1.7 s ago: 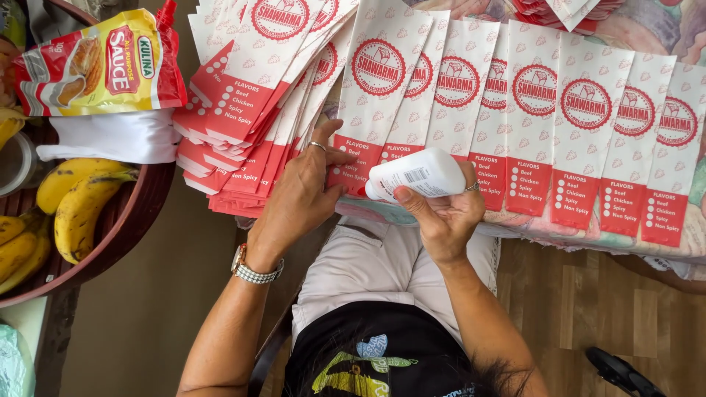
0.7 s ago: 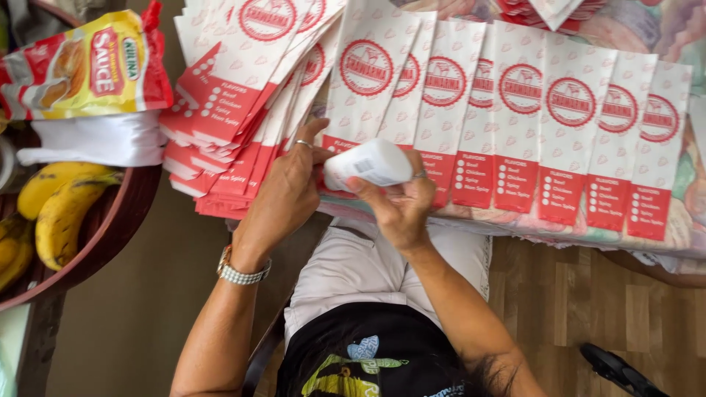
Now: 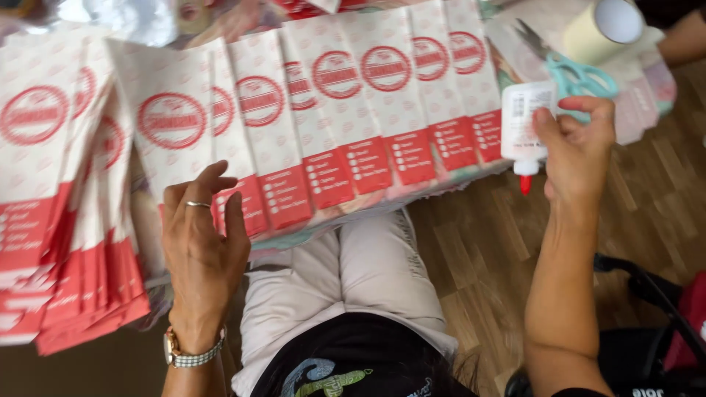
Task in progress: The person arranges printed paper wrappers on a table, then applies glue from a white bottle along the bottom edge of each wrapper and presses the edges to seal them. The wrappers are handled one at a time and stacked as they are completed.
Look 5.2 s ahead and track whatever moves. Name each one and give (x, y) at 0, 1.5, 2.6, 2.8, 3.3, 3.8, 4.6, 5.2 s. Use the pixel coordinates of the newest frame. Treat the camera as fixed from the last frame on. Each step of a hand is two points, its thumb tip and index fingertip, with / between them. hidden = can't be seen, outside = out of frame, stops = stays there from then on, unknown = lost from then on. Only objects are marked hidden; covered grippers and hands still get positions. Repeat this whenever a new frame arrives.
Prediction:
white glue bottle with red tip: (527, 125) (537, 114) stops
left hand: (232, 195)/(222, 166) (490, 158)/(487, 160) (482, 158)/(487, 144) (484, 160)/(487, 143) (484, 163)/(493, 146) (455, 177)/(462, 162) (453, 174)/(444, 174) (444, 173)/(444, 160)
right hand: (537, 113)/(559, 108) (519, 149)/(513, 149) (509, 144)/(517, 137) (515, 142)/(518, 135) (521, 141)/(517, 134) (481, 167)/(484, 154) (480, 160)/(478, 160) (464, 157)/(481, 144)

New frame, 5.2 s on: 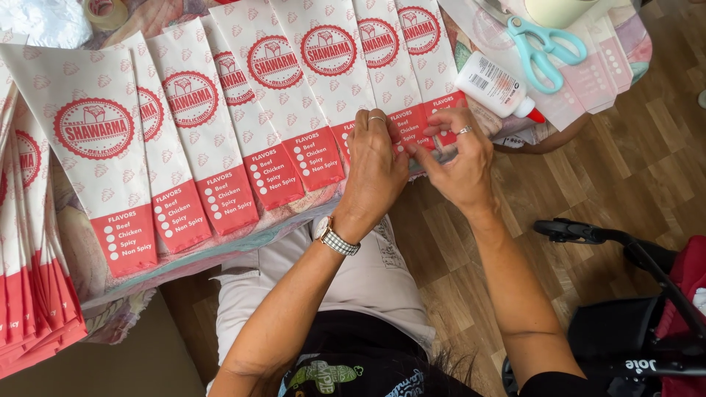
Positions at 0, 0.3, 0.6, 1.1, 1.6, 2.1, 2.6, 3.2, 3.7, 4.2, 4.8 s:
left hand: (398, 157)/(395, 143) (396, 159)/(395, 139) (411, 153)/(398, 138) (394, 159)/(402, 143) (362, 182)/(358, 165) (361, 180)/(356, 179) (356, 171)/(351, 178) (353, 176)/(345, 158) (360, 172)/(347, 151) (355, 176)/(350, 158) (343, 180)/(352, 167)
right hand: (413, 139)/(428, 123) (423, 134)/(431, 127) (424, 134)/(432, 128) (420, 131)/(429, 123) (396, 160)/(393, 143) (386, 168)/(382, 167) (378, 158)/(383, 161) (374, 151)/(377, 146) (374, 151)/(375, 147) (375, 151)/(377, 144) (376, 149)/(367, 140)

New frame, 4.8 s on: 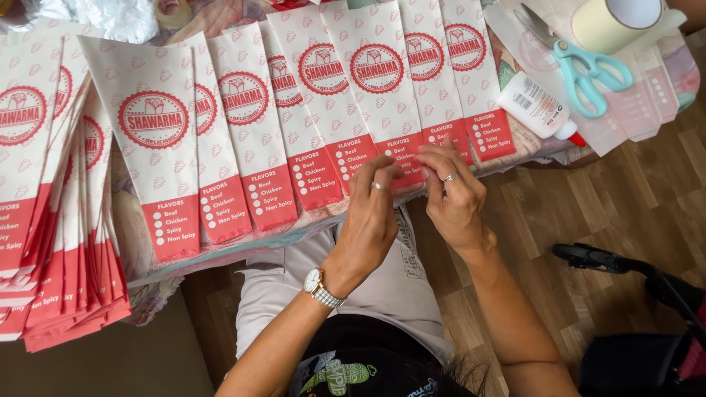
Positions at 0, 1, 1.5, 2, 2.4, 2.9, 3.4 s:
left hand: (388, 190)/(398, 178) (358, 202)/(356, 204) (355, 194)/(348, 204) (355, 195)/(345, 187) (350, 193)/(346, 178) (351, 199)/(344, 179) (370, 189)/(349, 176)
right hand: (422, 162)/(414, 153) (385, 194)/(382, 192) (380, 184)/(386, 188) (368, 181)/(374, 172) (377, 178)/(376, 172) stops

